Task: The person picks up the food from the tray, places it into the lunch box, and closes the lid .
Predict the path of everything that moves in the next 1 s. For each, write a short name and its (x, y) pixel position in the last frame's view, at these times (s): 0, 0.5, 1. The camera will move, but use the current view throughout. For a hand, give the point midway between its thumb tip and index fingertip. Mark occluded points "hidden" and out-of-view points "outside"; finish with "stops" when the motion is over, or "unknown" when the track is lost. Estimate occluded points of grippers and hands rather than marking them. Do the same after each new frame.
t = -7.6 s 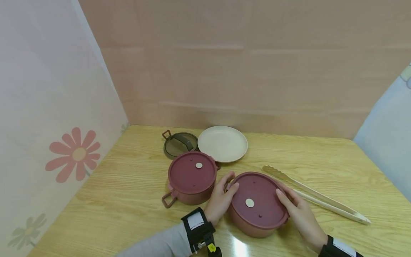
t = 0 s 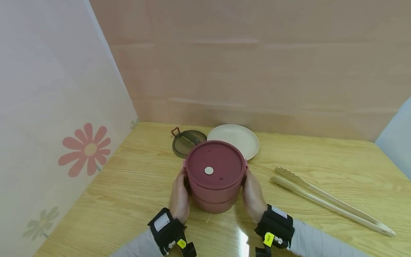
maroon lunch box tier with loop clasps: (215, 205) (227, 214) (229, 216)
maroon lunch box tier with side tabs: (216, 171) (229, 178) (231, 179)
left hand: (187, 167) (201, 170) (196, 146)

